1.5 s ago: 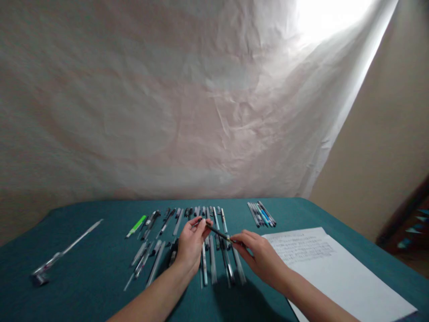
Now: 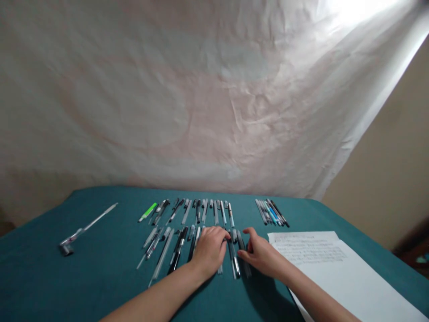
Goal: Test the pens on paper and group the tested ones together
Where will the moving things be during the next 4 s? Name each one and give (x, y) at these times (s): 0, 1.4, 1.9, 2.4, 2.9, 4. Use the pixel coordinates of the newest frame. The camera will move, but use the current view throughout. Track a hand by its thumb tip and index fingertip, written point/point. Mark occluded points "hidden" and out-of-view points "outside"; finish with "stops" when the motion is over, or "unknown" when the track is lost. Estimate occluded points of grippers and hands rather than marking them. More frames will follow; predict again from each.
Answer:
clear pen barrel: (244, 254) (213, 216) (213, 218) (220, 223) (219, 221) (225, 225)
thin ink refill: hidden (233, 248) (239, 234) (237, 232) hidden hidden
left hand: (225, 243)/(231, 241) (206, 207)/(206, 210) (204, 211)/(204, 214) (215, 217)/(214, 220) (212, 217)/(212, 219) (215, 220)/(215, 222)
right hand: (241, 252)/(243, 233) (248, 263)/(240, 265) (250, 244)/(245, 248) (246, 240)/(242, 235) (243, 238)/(237, 237) (244, 233)/(244, 231)

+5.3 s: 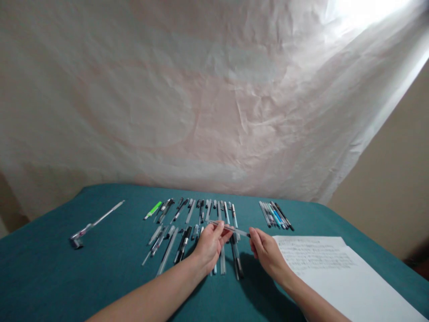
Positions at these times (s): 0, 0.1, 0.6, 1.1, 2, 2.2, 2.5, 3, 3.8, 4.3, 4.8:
clear pen barrel: (231, 228) (230, 228) (231, 229) (230, 227) (230, 228) (230, 228) (230, 228) (230, 229) (285, 220) (340, 267) (340, 267)
small black end plug: (249, 235) (250, 235) (249, 234) hidden hidden (250, 235) hidden hidden (309, 226) (373, 279) (365, 266)
left hand: (224, 224)/(224, 224) (223, 223)/(224, 224) (223, 224)/(224, 224) (223, 223)/(224, 223) (224, 224)/(224, 224) (223, 224)/(224, 225) (222, 223)/(223, 224) (223, 223)/(223, 225) (266, 254)/(274, 260) outside/(320, 292) outside/(317, 292)
right hand: (251, 231)/(252, 247) (253, 228)/(251, 246) (251, 230)/(249, 245) (249, 233)/(248, 241) (249, 234)/(250, 247) (251, 231)/(251, 248) (248, 233)/(252, 248) (248, 233)/(252, 249) (277, 219)/(269, 220) (317, 260)/(314, 258) (316, 263)/(320, 273)

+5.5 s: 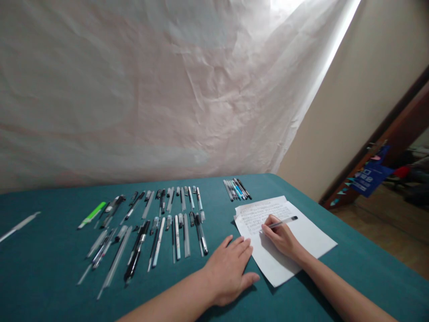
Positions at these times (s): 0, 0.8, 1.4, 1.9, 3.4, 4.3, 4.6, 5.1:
clear pen barrel: (280, 224) (280, 223) (279, 223) (280, 223) (209, 224) (204, 264) (202, 260) (198, 258)
clear pen cap: (202, 216) (202, 216) (202, 216) (202, 216) hidden (184, 226) (185, 228) (187, 230)
right hand: (264, 226)/(267, 232) (264, 225)/(268, 232) (264, 226)/(268, 232) (265, 225)/(269, 232) (207, 224)/(204, 213) (196, 249)/(189, 247) (196, 245)/(192, 247) (192, 246)/(189, 245)

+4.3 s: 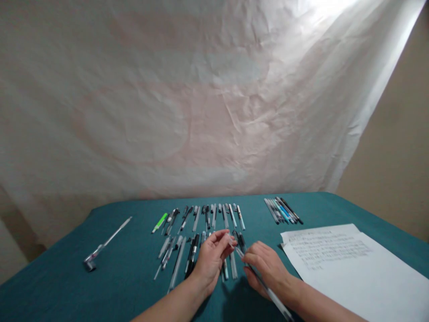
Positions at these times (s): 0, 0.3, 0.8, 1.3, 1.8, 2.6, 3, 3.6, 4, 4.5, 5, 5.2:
clear pen barrel: (263, 283) (260, 278) (255, 275) (253, 280) (239, 246) (291, 205) (290, 207) (289, 211) stops
clear pen cap: (232, 241) (233, 244) (236, 246) (237, 249) (222, 233) hidden hidden hidden hidden hidden hidden hidden
clear pen with black grip: (248, 258) (248, 258) (248, 258) (248, 258) (248, 258) (248, 258) (248, 258) (246, 248) (256, 249) (244, 240) (251, 242) (252, 242)
black ink refill: (246, 262) (246, 262) (246, 262) (246, 262) (246, 262) (246, 262) (246, 262) hidden hidden hidden (266, 206) (272, 204)
left hand: (230, 236)/(228, 232) (230, 237)/(230, 233) (232, 240)/(232, 236) (234, 242)/(233, 239) (219, 226)/(217, 223) (222, 233)/(216, 224) (223, 236)/(217, 226) (221, 235)/(224, 237) (223, 236)/(225, 233) (243, 257)/(236, 243) (246, 266)/(251, 257) (245, 265)/(252, 257)
right hand: (248, 267)/(241, 263) (247, 263)/(244, 264) (243, 263)/(241, 262) (243, 267)/(240, 267) (246, 237)/(243, 240) (294, 209)/(299, 216) (291, 204)/(294, 205) (250, 252)/(245, 237) (261, 255)/(253, 243) (238, 245)/(241, 250) (260, 214)/(262, 219) (269, 206)/(270, 212)

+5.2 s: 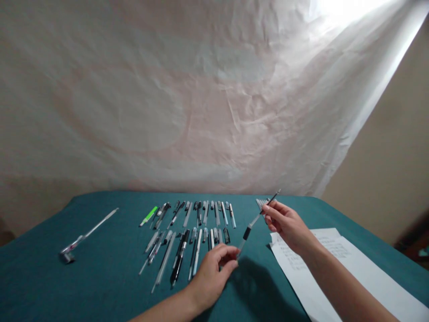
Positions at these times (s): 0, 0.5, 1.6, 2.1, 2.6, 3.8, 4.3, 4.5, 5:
clear pen with black grip: (244, 241) (244, 241) (221, 230) (218, 230) (227, 234) (243, 246) (244, 248) stops
left hand: (237, 263)/(244, 255) (236, 263)/(244, 255) (225, 243)/(226, 235) (224, 242)/(223, 236) (228, 248)/(230, 241) (238, 262)/(244, 259) (242, 267)/(247, 263) stops
right hand: (265, 206)/(265, 212) (265, 206)/(264, 211) (233, 254)/(224, 249) (240, 253)/(238, 259) unknown

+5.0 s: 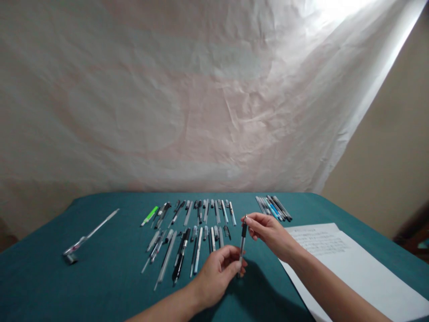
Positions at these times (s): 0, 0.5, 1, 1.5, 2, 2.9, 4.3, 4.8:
clear pen with black grip: (242, 247) (243, 249) (243, 248) (242, 248) (243, 249) (337, 254) stops
small metal pen tip: (245, 220) (246, 221) (246, 220) (244, 220) (242, 221) (307, 252) (312, 256) (313, 257)
left hand: (244, 264)/(247, 258) (245, 265)/(247, 258) (245, 264)/(247, 258) (246, 266)/(247, 260) (247, 260)/(246, 258) outside/(316, 284) outside/(312, 286) unknown
right hand: (247, 220)/(242, 223) (248, 220)/(243, 225) (250, 218)/(241, 221) (246, 221)/(239, 225) (244, 237)/(236, 233) (317, 251)/(316, 255) (317, 252)/(321, 260) (318, 252)/(322, 261)

